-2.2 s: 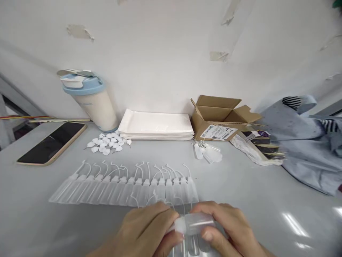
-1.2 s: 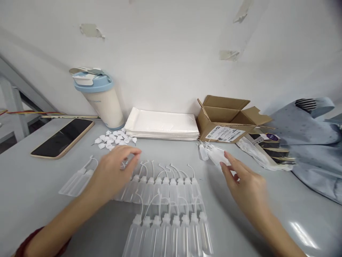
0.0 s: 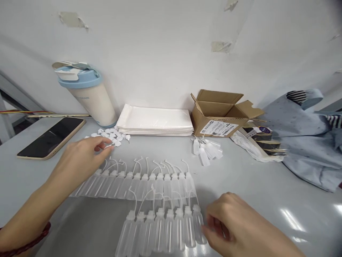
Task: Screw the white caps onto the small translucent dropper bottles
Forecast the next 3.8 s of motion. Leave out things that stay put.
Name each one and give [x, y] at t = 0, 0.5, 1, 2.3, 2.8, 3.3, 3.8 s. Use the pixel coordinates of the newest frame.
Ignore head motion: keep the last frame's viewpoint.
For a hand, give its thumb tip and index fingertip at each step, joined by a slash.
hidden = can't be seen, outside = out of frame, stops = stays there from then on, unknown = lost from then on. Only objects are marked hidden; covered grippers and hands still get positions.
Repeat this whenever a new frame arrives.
translucent dropper bottle: [199, 227] [199, 224] [204, 215] [190, 231] [187, 223] [193, 222] [193, 222]
white needle cap: hidden [109, 145] [130, 153] [179, 219] [173, 215] [176, 218] [173, 217]
left hand: [113, 142]/[110, 144] [114, 143]/[109, 145] [132, 153]/[133, 155] [177, 223]/[180, 223] [175, 217]/[170, 216] [176, 225]/[172, 219] [176, 224]/[178, 223]
right hand: [206, 223]/[222, 244] [205, 222]/[218, 239] [206, 217]/[218, 233] [189, 236]/[187, 235] [190, 230]/[180, 217] [187, 233]/[175, 239] [186, 232]/[180, 238]

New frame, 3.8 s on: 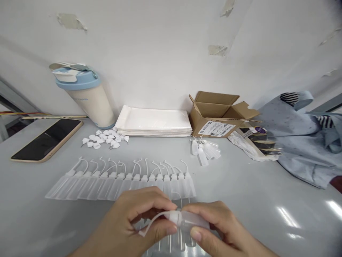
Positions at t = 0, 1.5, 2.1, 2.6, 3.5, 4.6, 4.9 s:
translucent dropper bottle: [194, 221] [192, 223] [188, 222] [187, 212] [189, 217] [203, 155] [209, 154]
white needle cap: [174, 217] [176, 221] [173, 220] [172, 212] [176, 219] [200, 147] hidden
left hand: [177, 224]/[180, 223] [171, 227]/[180, 221] [174, 224]/[171, 226] [168, 219]/[174, 213] [170, 224]/[175, 222] [116, 144]/[116, 143] [116, 146]/[117, 147]
right hand: [187, 231]/[181, 237] [190, 233]/[173, 232] [190, 220]/[188, 246] [188, 226]/[180, 208] [190, 220]/[186, 234] [208, 159]/[206, 153] [206, 165]/[204, 173]

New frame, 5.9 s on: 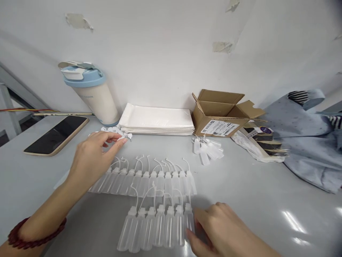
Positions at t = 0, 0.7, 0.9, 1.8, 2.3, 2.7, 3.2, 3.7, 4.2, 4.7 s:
translucent dropper bottle: [190, 224] [198, 215] [196, 213] [188, 214] [186, 213] [191, 213] [191, 213] [189, 219] [192, 215] [191, 216]
white needle cap: [121, 138] [126, 142] [152, 176] [172, 209] [172, 211] [173, 208] [173, 209] [173, 216] stops
left hand: [123, 139]/[120, 139] [127, 142]/[126, 143] [157, 174]/[154, 174] [176, 217]/[171, 213] [179, 219]/[172, 221] [179, 220]/[184, 210] [178, 218]/[179, 229] [179, 212]/[152, 244] [178, 223]/[174, 231] [180, 219]/[184, 224]
right hand: [194, 232]/[203, 242] [203, 222]/[211, 240] [200, 220]/[202, 227] [195, 217]/[184, 205] [198, 228]/[184, 206] [191, 214]/[180, 206] [194, 226]/[188, 206] [193, 234]/[186, 214] [190, 206]/[183, 214] [195, 229]/[187, 215]

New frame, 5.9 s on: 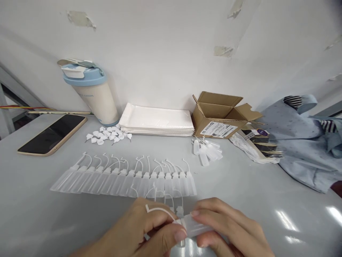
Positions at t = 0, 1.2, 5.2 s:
translucent dropper bottle: [194, 225] [196, 226] [207, 156]
left hand: [185, 222]/outside [178, 242]/[174, 240] [121, 147]/[131, 148]
right hand: [199, 239]/[191, 221] [197, 225]/[187, 230] unknown

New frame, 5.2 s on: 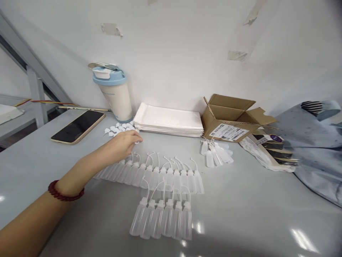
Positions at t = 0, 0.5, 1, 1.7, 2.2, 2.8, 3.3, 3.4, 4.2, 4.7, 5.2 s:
translucent dropper bottle: [187, 222] [187, 222] [187, 222] [187, 222] [197, 208] [195, 202] [190, 202] [190, 202] [198, 214] [196, 207] [202, 216]
white needle cap: [137, 141] [137, 141] [147, 142] [166, 172] [171, 185] [182, 193] [180, 199] [180, 198] [183, 208] [183, 203] [187, 213]
left hand: [134, 141]/[142, 144] [139, 144]/[141, 142] [149, 144]/[145, 143] [167, 175]/[168, 172] [173, 189]/[175, 186] [183, 193]/[189, 198] [183, 201]/[185, 209] [182, 201]/[184, 211] [183, 211]/[186, 214] [184, 206]/[180, 215] [182, 214]/[180, 222]

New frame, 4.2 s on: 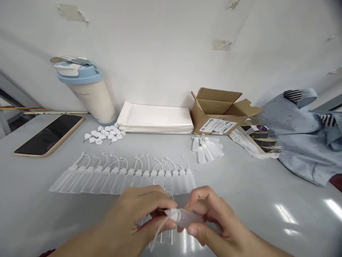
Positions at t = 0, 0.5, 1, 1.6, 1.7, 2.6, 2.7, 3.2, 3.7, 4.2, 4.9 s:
translucent dropper bottle: [190, 219] [187, 213] [193, 222] [190, 217] [190, 216] [193, 213] [193, 212] [197, 171] [204, 153] stops
white needle cap: [174, 215] [174, 209] [178, 221] [176, 219] [176, 217] [177, 216] [178, 216] [185, 169] [197, 147] hidden hidden
left hand: [174, 219]/[178, 221] [174, 214]/[171, 222] [173, 224]/[171, 230] [172, 222]/[171, 232] [172, 221]/[170, 229] [175, 224]/[174, 225] [176, 225]/[175, 224] [162, 187]/[167, 178] [112, 138]/[114, 136] [115, 138]/[118, 139] [115, 141]/[115, 142]
right hand: [187, 227]/[188, 213] [195, 232]/[189, 223] [188, 209]/[188, 210] [190, 203]/[193, 235] [191, 203]/[192, 235] [198, 211]/[185, 210] [194, 207]/[184, 215] [202, 173]/[192, 168] [201, 157]/[200, 150] [202, 163]/[201, 168] [193, 180]/[201, 190]

